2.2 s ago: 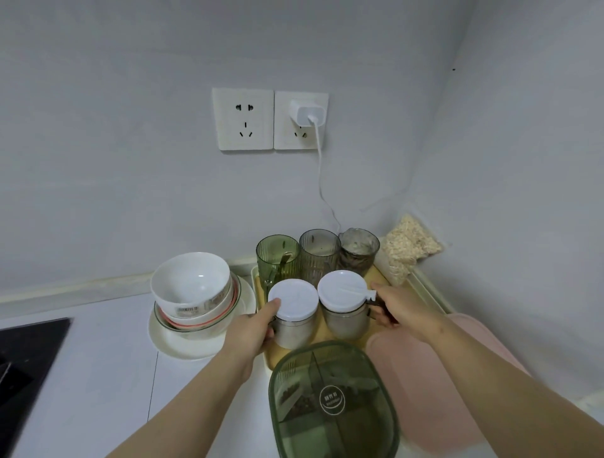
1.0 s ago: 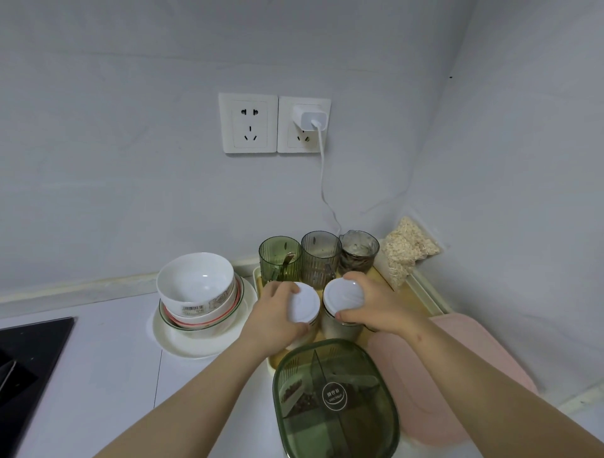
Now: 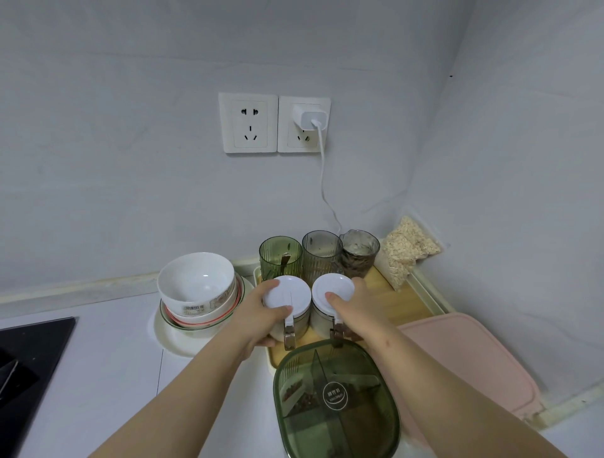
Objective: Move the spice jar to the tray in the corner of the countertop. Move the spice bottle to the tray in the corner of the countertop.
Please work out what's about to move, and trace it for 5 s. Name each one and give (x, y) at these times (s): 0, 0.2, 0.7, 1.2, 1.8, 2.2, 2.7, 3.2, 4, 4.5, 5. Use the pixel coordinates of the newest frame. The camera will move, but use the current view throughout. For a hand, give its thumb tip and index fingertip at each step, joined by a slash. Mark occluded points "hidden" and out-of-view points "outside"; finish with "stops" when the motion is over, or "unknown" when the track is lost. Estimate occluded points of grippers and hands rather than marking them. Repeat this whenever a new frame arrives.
white-lidded spice jar: (288, 307) (288, 307) (288, 307) (264, 338) hidden hidden hidden hidden hidden hidden hidden
left hand: (290, 304)/(281, 277) (289, 308)/(279, 278) (293, 301)/(279, 276) (174, 277)/(180, 270) unknown
right hand: (328, 292)/(348, 278) (327, 291)/(345, 280) (327, 288)/(351, 272) (240, 263)/(243, 255) outside unknown

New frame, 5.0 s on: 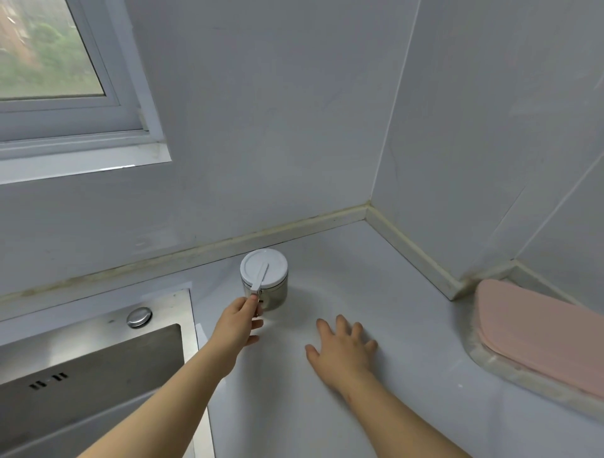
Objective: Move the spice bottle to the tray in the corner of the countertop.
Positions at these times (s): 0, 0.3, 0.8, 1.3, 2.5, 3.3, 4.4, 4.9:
white-lidded spice jar: (264, 279) (264, 280) (278, 314) (387, 454) outside hidden hidden hidden
left hand: (252, 292)/(261, 307) (254, 295)/(266, 309) (255, 328)/(263, 351) outside outside unknown
right hand: (309, 341)/(320, 321) (308, 343)/(320, 320) (338, 363)/(343, 325) outside unknown

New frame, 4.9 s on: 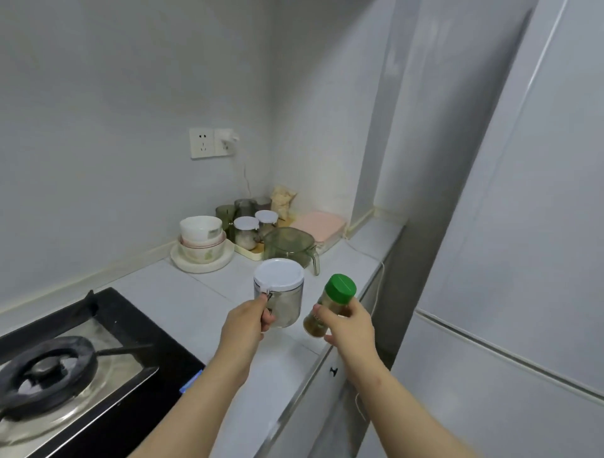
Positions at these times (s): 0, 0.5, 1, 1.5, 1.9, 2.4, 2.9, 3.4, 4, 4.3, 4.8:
white-lidded spice jar: (279, 291) (263, 235) (257, 200) (264, 180) (281, 181) (279, 180) (283, 185) (281, 181) (284, 185) (286, 188) (288, 203)
green-capped spice bottle: (329, 305) (301, 229) (288, 195) (292, 177) (299, 179) (294, 182) (299, 184) (297, 183) (297, 186) (300, 188) (302, 196)
left hand: (258, 295)/(267, 316) (250, 240)/(258, 250) (240, 203)/(251, 212) (254, 171)/(257, 190) (269, 175)/(272, 189) (268, 172)/(274, 193) (276, 184)/(278, 192) (269, 181)/(275, 188) (277, 179)/(278, 193) (280, 188)/(279, 191) (283, 202)/(283, 210)
right hand: (312, 304)/(322, 294) (287, 239)/(291, 231) (275, 202)/(280, 197) (281, 182)/(286, 177) (289, 184)/(293, 179) (284, 187)/(288, 183) (290, 188)/(292, 186) (288, 183)/(289, 181) (288, 183)/(286, 183) (290, 186)/(289, 187) (293, 200)/(293, 197)

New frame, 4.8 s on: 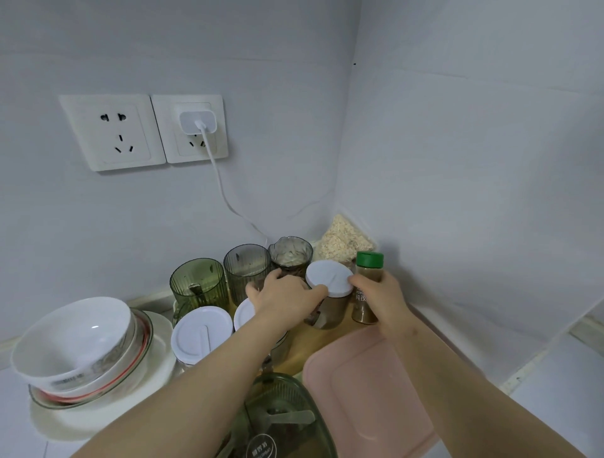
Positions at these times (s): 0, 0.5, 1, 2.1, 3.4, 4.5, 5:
white-lidded spice jar: (328, 292) (321, 300) (315, 302) (318, 310) stops
green-capped spice bottle: (367, 285) (356, 286) (347, 289) (354, 290) (350, 300) (326, 267) (313, 267)
left hand: (317, 284)/(307, 312) (319, 300)/(296, 304) (329, 307)/(299, 268) (327, 318)/(304, 280) (326, 317)/(303, 279) (322, 318)/(304, 279) (320, 321)/(302, 278)
right hand: (350, 278)/(352, 272) (337, 283)/(340, 279) (326, 281)/(330, 278) (333, 287)/(342, 275) (337, 297)/(340, 277) (312, 271)/(320, 257) (302, 269)/(307, 257)

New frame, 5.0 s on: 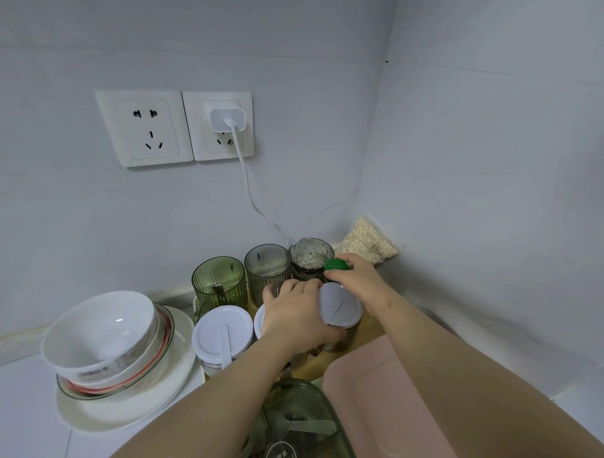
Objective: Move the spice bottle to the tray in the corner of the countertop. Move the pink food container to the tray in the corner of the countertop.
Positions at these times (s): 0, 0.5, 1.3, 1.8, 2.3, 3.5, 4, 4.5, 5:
left hand: (342, 326)/(323, 281) (351, 317)/(321, 275) outside unknown
right hand: (323, 272)/(328, 260) (331, 255)/(338, 237) (38, 427)/(6, 433) unknown

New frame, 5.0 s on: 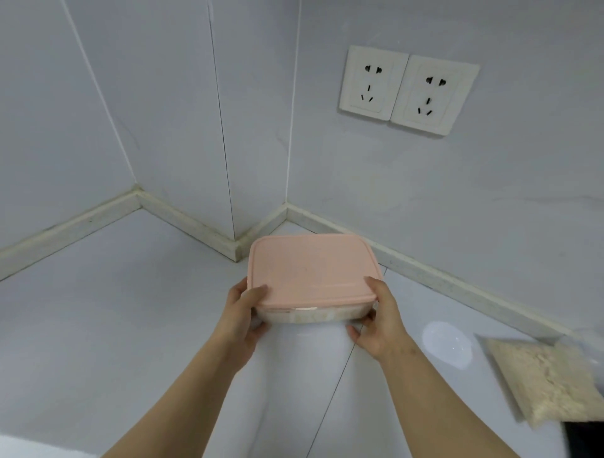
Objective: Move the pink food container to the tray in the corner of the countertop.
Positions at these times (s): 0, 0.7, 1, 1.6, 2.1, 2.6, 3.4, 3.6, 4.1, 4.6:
pink-lidded food container: (313, 278) (324, 344) (330, 370) outside hidden hidden hidden hidden hidden hidden
left hand: (267, 289)/(263, 277) (260, 349)/(260, 339) (260, 369)/(261, 357) outside unknown
right hand: (362, 280)/(356, 286) (387, 368)/(380, 369) (400, 411)/(395, 414) outside unknown

